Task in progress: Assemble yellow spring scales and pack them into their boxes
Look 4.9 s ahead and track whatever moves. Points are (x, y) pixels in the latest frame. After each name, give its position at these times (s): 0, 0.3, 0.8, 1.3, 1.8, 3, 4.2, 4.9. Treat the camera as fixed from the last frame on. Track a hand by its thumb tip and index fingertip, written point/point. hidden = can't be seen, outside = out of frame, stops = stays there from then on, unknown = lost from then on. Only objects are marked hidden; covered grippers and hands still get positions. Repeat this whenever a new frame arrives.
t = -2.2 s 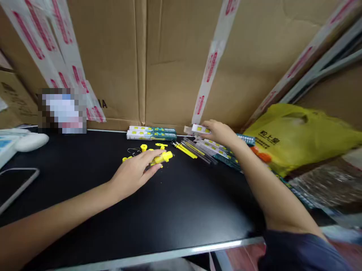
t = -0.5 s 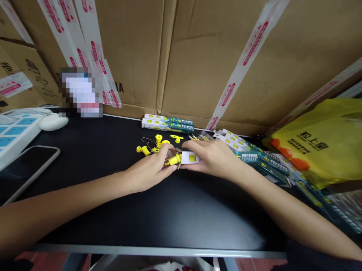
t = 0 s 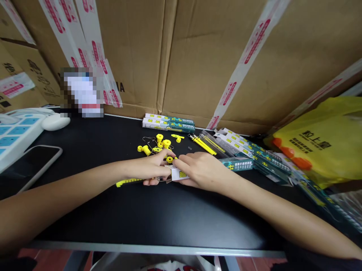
assembled yellow spring scale: (143, 179) (163, 166) (162, 166) (164, 160) (169, 159) (170, 150) hidden hidden
long white and teal box: (212, 168) (214, 169) (211, 174) (192, 168) (217, 169) (214, 162) (196, 157) (193, 160)
left hand: (170, 175)/(177, 160) (172, 167)/(172, 150) (173, 170)/(171, 159) (173, 163)/(169, 156) (174, 165)/(173, 159) (174, 154)/(168, 159) (173, 158)/(177, 154) (175, 160)/(177, 163)
right hand: (175, 179)/(178, 168) (175, 172)/(177, 163) (174, 178)/(174, 165) (176, 175)/(171, 161) (170, 174)/(177, 157) (180, 163)/(177, 149) (180, 162)/(183, 151) (177, 166)/(175, 154)

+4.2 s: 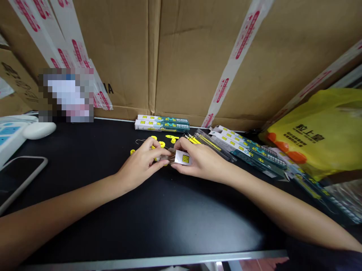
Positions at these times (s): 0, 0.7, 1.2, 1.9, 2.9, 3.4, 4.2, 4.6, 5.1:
long white and teal box: (191, 160) (188, 162) (187, 162) (184, 166) (197, 159) (195, 164) (195, 162) (193, 165) (193, 165)
left hand: (167, 161)/(171, 157) (170, 163)/(172, 166) (174, 165)/(177, 167) (173, 169)/(173, 168) (160, 151)/(162, 148) (164, 160)/(165, 155) (165, 150)/(166, 150) (169, 155)/(159, 161) (169, 155)/(158, 162)
right hand: (175, 166)/(177, 154) (171, 169)/(169, 158) (173, 170)/(169, 153) (172, 177)/(159, 146) (208, 168)/(215, 162) (207, 172)/(211, 165) (207, 171)/(210, 164) (206, 174)/(210, 166) (206, 175)/(210, 166)

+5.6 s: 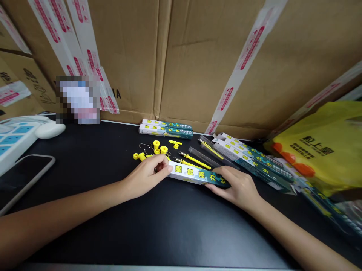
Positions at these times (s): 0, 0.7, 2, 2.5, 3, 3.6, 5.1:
long white and teal box: (196, 174) (194, 169) (167, 120) stops
yellow rod with spring: (188, 163) (188, 163) (188, 163) (188, 163) (189, 164) (175, 176) (165, 189)
left hand: (172, 166)/(164, 173) (167, 162)/(154, 158) (144, 121)/(144, 118) (147, 123)/(145, 116) (158, 172)/(167, 170) (166, 185)/(177, 181) (165, 188)/(161, 189)
right hand: (207, 183)/(212, 174) (210, 187)/(218, 177) (188, 125)/(190, 119) (188, 125)/(190, 121) (196, 169)/(199, 166) (184, 178)/(187, 180) (161, 170)/(162, 163)

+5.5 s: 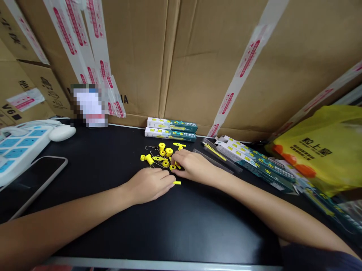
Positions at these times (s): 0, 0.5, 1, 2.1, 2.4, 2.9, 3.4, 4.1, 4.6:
yellow rod with spring: (174, 182) (171, 172) (171, 171) (168, 179) (165, 169) (163, 168) (163, 166) (170, 178) (175, 185)
yellow plastic ring nut: (173, 167) (177, 168) (177, 171) (166, 179) (156, 171) (155, 171) hidden hidden hidden
yellow rod with spring: (203, 160) (203, 160) (203, 160) (203, 160) (196, 158) (202, 152) (200, 152) hidden hidden
left hand: (173, 184)/(170, 184) (169, 173)/(168, 173) (166, 172)/(164, 174) (168, 181)/(172, 167) (166, 168)/(169, 168) (167, 168)/(168, 169) (167, 167)/(168, 168) (170, 178)/(173, 178) (172, 185)/(172, 186)
right hand: (174, 170)/(174, 166) (180, 173)/(177, 169) (177, 175)/(175, 171) (168, 185)/(169, 181) (190, 162)/(191, 159) (200, 152)/(202, 152) (198, 154)/(201, 151) (185, 164)/(184, 164) (176, 158)/(174, 158)

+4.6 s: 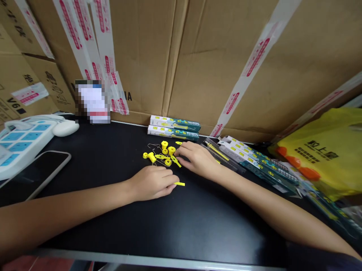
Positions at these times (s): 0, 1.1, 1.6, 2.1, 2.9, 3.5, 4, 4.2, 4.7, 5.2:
yellow rod with spring: (177, 184) (178, 179) (177, 178) (169, 167) (171, 178) (172, 170) (165, 171) (166, 173) (171, 176) (172, 178)
left hand: (175, 183)/(175, 184) (174, 180)/(174, 180) (174, 179)/(175, 179) (172, 168)/(174, 168) (168, 180)/(165, 184) (174, 170)/(171, 180) (173, 175)/(170, 180) (170, 177)/(165, 182) (174, 178)/(168, 188) (175, 179)/(173, 188)
right hand: (179, 157)/(177, 157) (182, 153)/(180, 153) (180, 152)/(179, 152) (185, 152)/(189, 158) (181, 180)/(180, 182) (178, 173)/(183, 174) (178, 172)/(183, 175) (177, 178)/(185, 183) (177, 177)/(178, 185) (177, 177)/(183, 185)

